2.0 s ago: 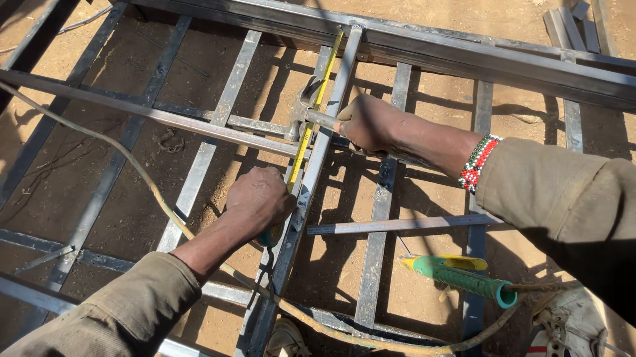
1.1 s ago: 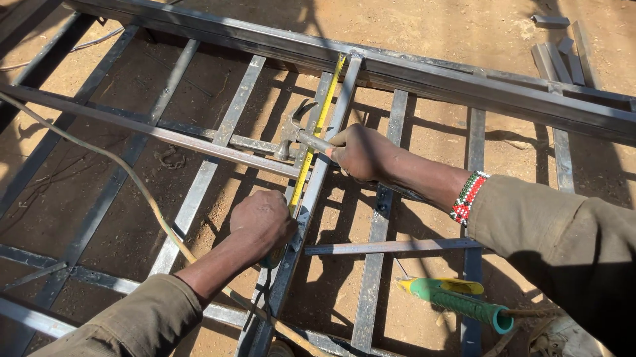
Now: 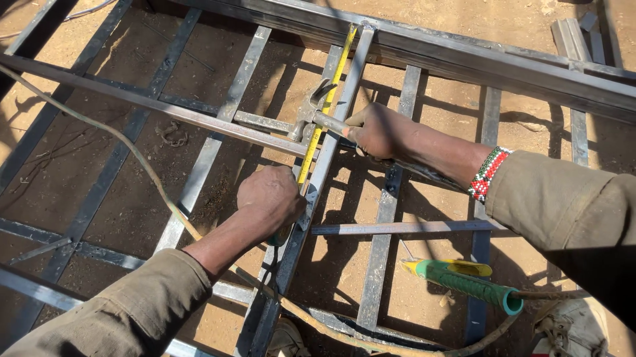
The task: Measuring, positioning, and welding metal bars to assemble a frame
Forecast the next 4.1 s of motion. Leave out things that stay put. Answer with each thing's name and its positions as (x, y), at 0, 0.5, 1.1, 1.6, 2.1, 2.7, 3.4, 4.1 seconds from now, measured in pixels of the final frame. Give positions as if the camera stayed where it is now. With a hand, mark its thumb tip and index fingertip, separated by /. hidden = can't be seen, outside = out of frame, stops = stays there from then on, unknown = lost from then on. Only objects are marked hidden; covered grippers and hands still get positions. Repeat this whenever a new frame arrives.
right hand: (351, 130)/(348, 123) (351, 126)/(346, 126) (349, 127)/(350, 141) (352, 123)/(345, 129) (354, 127)/(350, 129) (350, 126)/(346, 139) (350, 126)/(343, 126) (356, 126)/(351, 130)

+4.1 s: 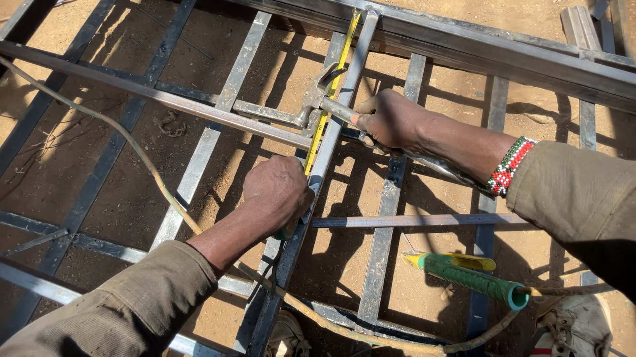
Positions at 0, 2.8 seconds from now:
claw hammer: (341, 111) outside
tape measure: (285, 228) (368, 289)
left hand: (302, 190)/(289, 186) (382, 269)/(379, 260)
right hand: (359, 118)/(353, 122) (634, 353)/outside

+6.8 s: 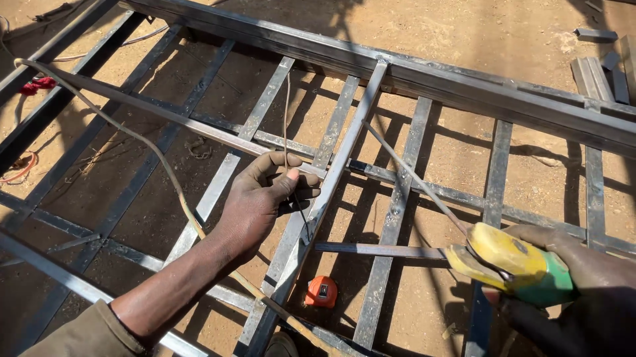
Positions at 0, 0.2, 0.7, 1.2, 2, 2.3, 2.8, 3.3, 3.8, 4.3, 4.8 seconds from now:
yellow and green electrode holder: (532, 273) (498, 278) (504, 283) (495, 282) (419, 235) (419, 236) (417, 235) (419, 236) (417, 236) (430, 226) (423, 230)
thin filler wire: (286, 149) (305, 154) (357, 176) (346, 185) (293, 191) (292, 192) (292, 196) (295, 196) stops
left hand: (296, 170)/(300, 165) (302, 180)/(310, 183) (336, 202)/(346, 200) (311, 188)/(328, 171) (280, 214)/(284, 210) (276, 212)/(281, 211) (280, 214)/(283, 211) (284, 214)/(287, 213) (285, 216)/(288, 215) (284, 218)/(289, 219) (287, 220)/(292, 221)
right hand: (485, 286)/(511, 215) (479, 281)/(487, 240) (470, 307)/(496, 243) (463, 300)/(482, 238) (395, 249)/(417, 232) (396, 248)/(413, 228) (394, 248)/(413, 233) (395, 250)/(415, 234) (394, 249)/(411, 236) (405, 230)/(411, 212) (396, 237)/(414, 237)

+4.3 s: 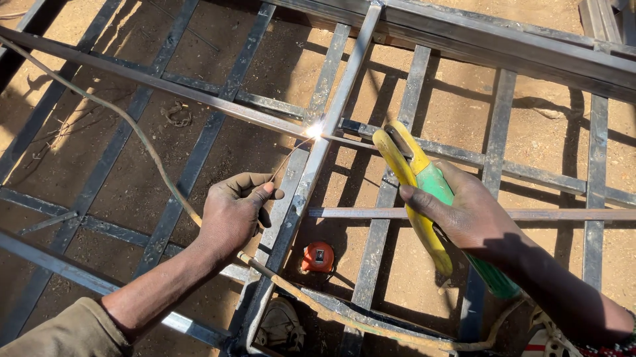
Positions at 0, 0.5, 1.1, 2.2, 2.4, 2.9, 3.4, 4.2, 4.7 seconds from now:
yellow and green electrode holder: (429, 183) (421, 187) (420, 189) stops
right hand: (403, 188)/(408, 170) (393, 196)/(412, 195) (394, 202)/(409, 194) (393, 205)/(409, 197) (393, 205)/(410, 198) (392, 204)/(414, 200) (389, 202)/(406, 196) (389, 212)/(406, 201) (392, 207)/(409, 196)

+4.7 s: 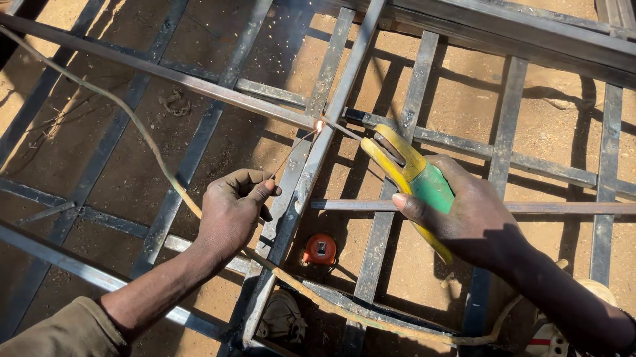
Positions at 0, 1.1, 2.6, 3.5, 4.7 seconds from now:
right hand: (398, 199)/(415, 188) (392, 188)/(406, 177) (390, 203)/(413, 192) (390, 203)/(413, 192) (388, 191)/(405, 169)

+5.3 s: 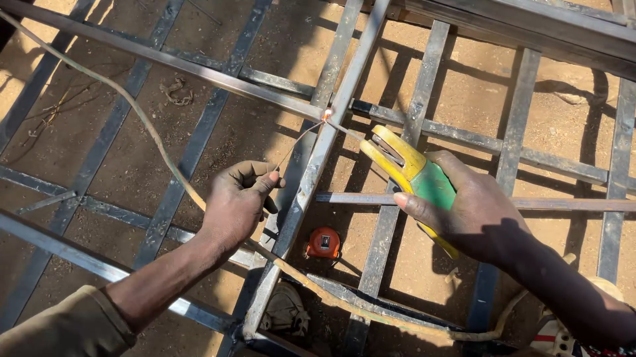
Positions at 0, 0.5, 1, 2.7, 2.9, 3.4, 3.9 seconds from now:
yellow and green electrode holder: (427, 181) (423, 180) (426, 175) hidden outside (616, 339) (616, 342)
thin filler wire: (288, 152) (289, 151) (285, 150) (409, 234) (419, 246) (517, 261) (494, 302)
left hand: (276, 174)/(279, 175) (276, 175)/(278, 173) (274, 171)/(280, 175) (392, 258)/(393, 255) (395, 271)/(400, 264) (485, 287)/(502, 284) (463, 318)/(457, 319)
right hand: (399, 199)/(421, 183) (396, 198)/(411, 165) (397, 189)/(416, 170) unknown

